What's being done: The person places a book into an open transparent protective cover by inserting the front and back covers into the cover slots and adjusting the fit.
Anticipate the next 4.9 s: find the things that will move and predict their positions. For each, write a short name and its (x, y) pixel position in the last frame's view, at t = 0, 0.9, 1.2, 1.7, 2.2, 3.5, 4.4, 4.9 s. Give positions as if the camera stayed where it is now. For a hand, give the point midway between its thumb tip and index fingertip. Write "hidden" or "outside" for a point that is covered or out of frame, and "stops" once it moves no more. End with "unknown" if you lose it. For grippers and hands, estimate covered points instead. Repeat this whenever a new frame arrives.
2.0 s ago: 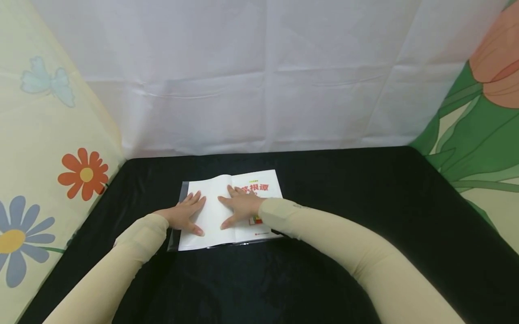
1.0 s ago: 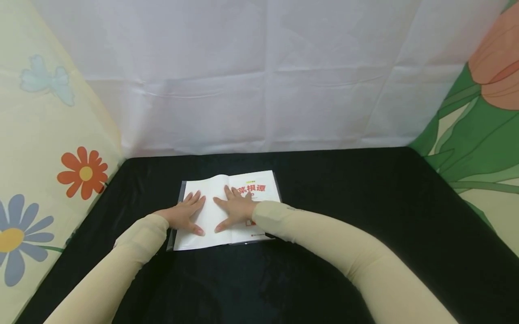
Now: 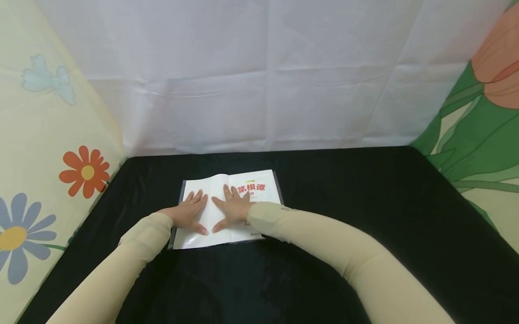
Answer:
white paperback book: hidden (229, 208) (229, 208) (230, 207) (229, 207) (229, 205) (224, 203) (219, 204)

